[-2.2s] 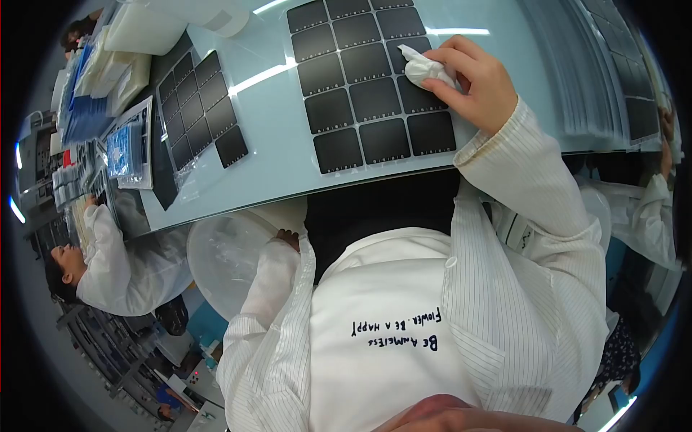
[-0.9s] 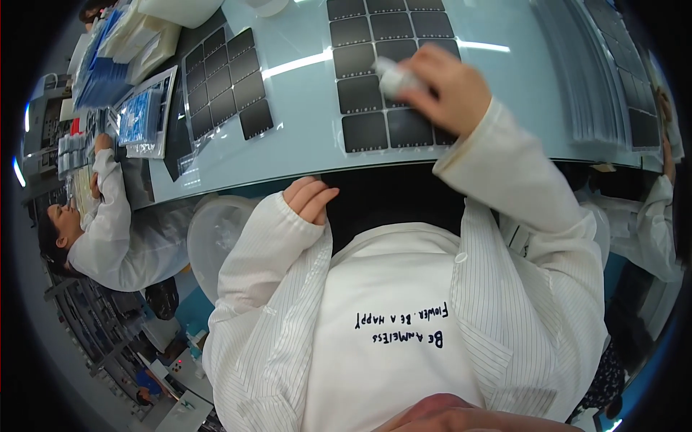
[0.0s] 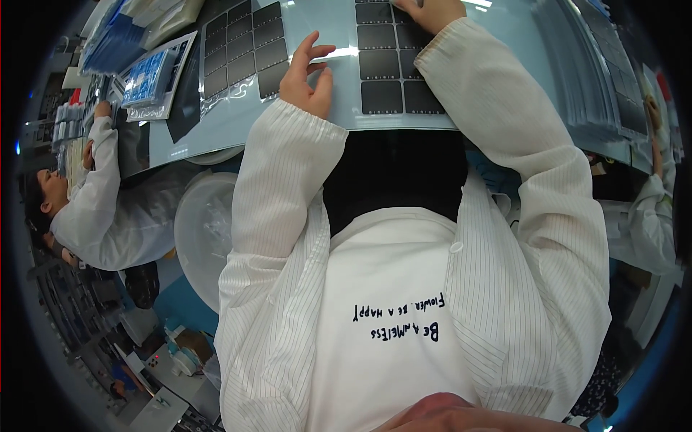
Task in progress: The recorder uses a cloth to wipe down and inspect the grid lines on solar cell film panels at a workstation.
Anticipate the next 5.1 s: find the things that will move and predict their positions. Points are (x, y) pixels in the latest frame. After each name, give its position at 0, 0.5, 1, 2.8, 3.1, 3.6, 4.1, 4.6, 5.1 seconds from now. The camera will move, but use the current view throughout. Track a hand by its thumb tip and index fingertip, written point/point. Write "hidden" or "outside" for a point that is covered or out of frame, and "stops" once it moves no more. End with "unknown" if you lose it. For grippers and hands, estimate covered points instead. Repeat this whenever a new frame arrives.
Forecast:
crumpled white wiping cloth: (414, 58) (416, 59) (430, 97) (390, 26) outside (338, 37) (269, 84) (261, 119) (244, 33)
left hand: (322, 71)/(317, 35) (320, 67)/(323, 36) (341, 75)/(342, 48) (292, 141)/(277, 112) (290, 140)/(273, 111) (277, 138)/(246, 114) (259, 142)/(219, 126) (262, 139)/(220, 125) (265, 134)/(226, 120)
right hand: (390, 1)/(402, 1) (412, 67)/(425, 60) (427, 106)/(440, 91) (408, 36)/(411, 20) outside (361, 50)/(354, 34) (296, 93)/(285, 76) (283, 111)/(271, 94) (255, 44)/(255, 30)

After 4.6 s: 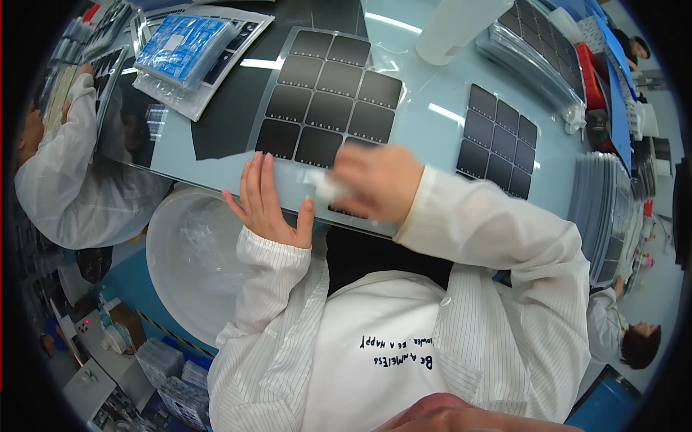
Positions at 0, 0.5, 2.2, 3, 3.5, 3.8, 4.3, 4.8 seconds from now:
crumpled white wiping cloth: (327, 187) (343, 58) (369, 92) (393, 114) (428, 82) (562, 155) (560, 185) (560, 185)
left hand: (309, 199)/(264, 159) (315, 196)/(275, 157) (316, 194)/(259, 159) (309, 183)/(272, 143) (292, 170)/(259, 130) (290, 171)/(260, 131) (436, 231)/(437, 181) (438, 229)/(438, 183)
right hand: (347, 182)/(344, 156) (345, 78)/(353, 59) (367, 113)/(376, 93) (385, 138)/(392, 118) (428, 90)/(438, 74) (551, 159)/(562, 150) (535, 243)/(532, 222) (485, 258)/(491, 238)

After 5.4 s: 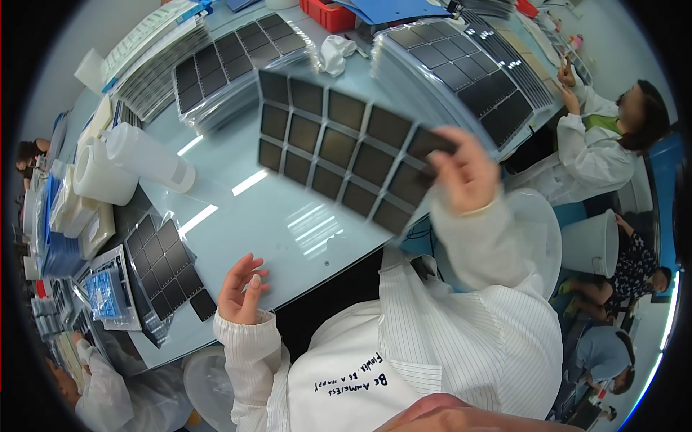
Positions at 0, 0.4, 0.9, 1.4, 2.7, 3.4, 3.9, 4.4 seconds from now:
full sheet of dark film panels: (339, 147) (478, 72) (458, 71) stops
full sheet of dark film panels: (238, 56) (238, 56) (238, 56) (238, 56) (277, 210) (292, 279) (301, 275) (316, 264)
left hand: (257, 278)/(249, 255) (258, 274)/(254, 254) (258, 276)/(253, 255) (258, 273)/(255, 255) (226, 265)/(233, 245) (241, 279)/(242, 262) (248, 294)/(206, 261) (268, 297)/(209, 263)
right hand: (437, 160)/(439, 131) (545, 100)/(547, 89) (537, 105)/(547, 105) (519, 126)/(509, 94) (315, 149)/(292, 155) (345, 251)/(326, 268) (367, 205)/(358, 202) (389, 190)/(385, 197)

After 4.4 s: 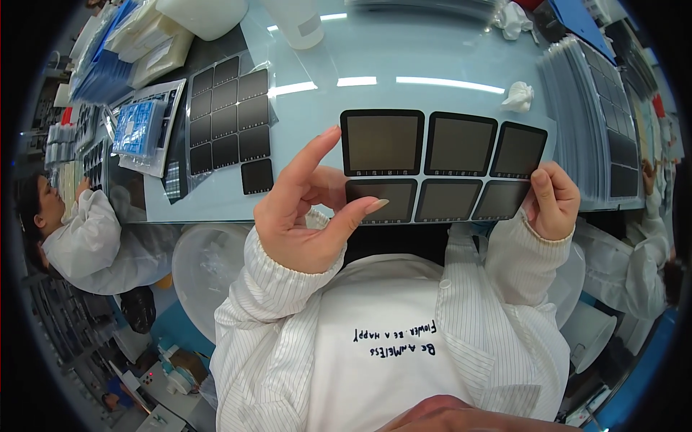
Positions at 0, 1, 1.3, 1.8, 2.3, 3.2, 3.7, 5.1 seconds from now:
full sheet of dark film panels: (447, 198) (429, 200) (419, 199) (414, 193) (418, 181) (456, 196) (474, 197) (426, 171)
single dark film panel: hidden hidden hidden hidden (403, 246) (434, 258) (447, 257) (410, 233)
left hand: (372, 204)/(331, 130) (347, 201)/(298, 130) (334, 200)/(277, 130) (311, 202)/(277, 142) (312, 209)/(305, 223) (354, 236)/(343, 241) (376, 243)/(363, 245) (312, 222)/(305, 238)
right hand: (538, 174)/(526, 175) (530, 181)/(515, 179) (520, 179)/(507, 184) (523, 166)/(511, 167) (546, 144)/(539, 127) (571, 159)/(570, 132) (578, 151)/(573, 128) (586, 103)/(574, 67)

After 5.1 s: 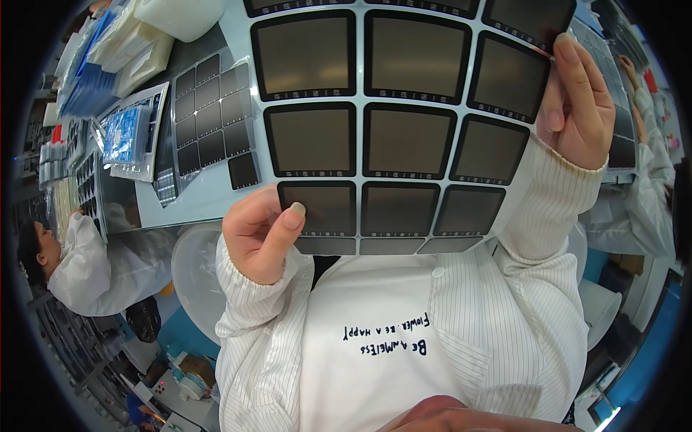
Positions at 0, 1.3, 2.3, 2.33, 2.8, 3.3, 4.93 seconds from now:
full sheet of dark film panels: (409, 140) (372, 76) (472, 71) (477, 67) (480, 64) (415, 66) (393, 112)
single dark film panel: (399, 210) (377, 157) (463, 128) (467, 122) (477, 91) (416, 86) (398, 158)
left hand: (298, 209)/(293, 227) (245, 196)/(257, 185) (330, 196)/(337, 175) (330, 193)/(337, 172) (320, 160)/(314, 101) (265, 160)/(261, 111) (301, 189)/(301, 211)
right hand: (571, 64)/(555, 29) outside (600, 2)/(591, 17) unknown

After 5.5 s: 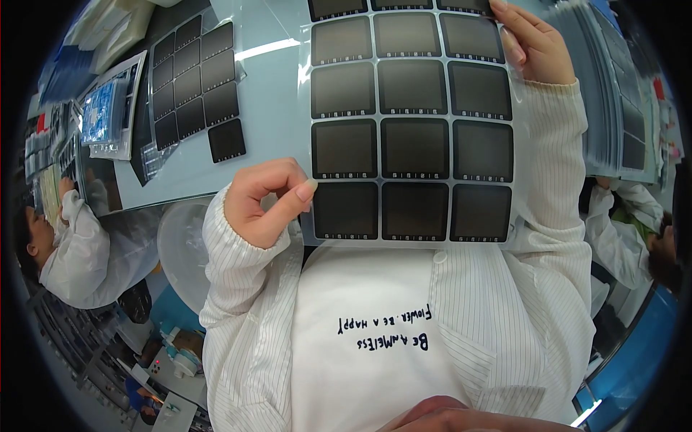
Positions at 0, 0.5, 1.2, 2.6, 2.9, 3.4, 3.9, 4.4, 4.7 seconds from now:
full sheet of dark film panels: (412, 91) (403, 110) (394, 85) (376, 66) stops
partly filled sheet of dark film panels: (189, 85) (189, 85) (189, 85) (189, 85) (189, 85) (189, 85) (191, 99) (195, 102) (194, 96)
single dark film panel: (415, 149) (406, 166) (398, 129) (290, 228) hidden hidden hidden hidden hidden
single dark film panel: (226, 140) (226, 140) (226, 140) (226, 140) (226, 140) (226, 140) (224, 148) (214, 155) (214, 149)
left hand: (306, 189)/(299, 207) (315, 208)/(306, 218) (349, 174)/(315, 182) (279, 221)/(263, 236) (203, 185)/(209, 186) (260, 177)/(262, 171) (228, 176)/(254, 176) (229, 161)/(243, 159) (232, 159)/(239, 153)
right hand: outside/(489, 4) (492, 21)/(474, 21) (446, 142)/(442, 132) (445, 119)/(452, 84) (480, 110)/(481, 78) (298, 154)/(281, 136) (261, 163)/(259, 160) (233, 167)/(229, 143) (232, 141)/(229, 127)

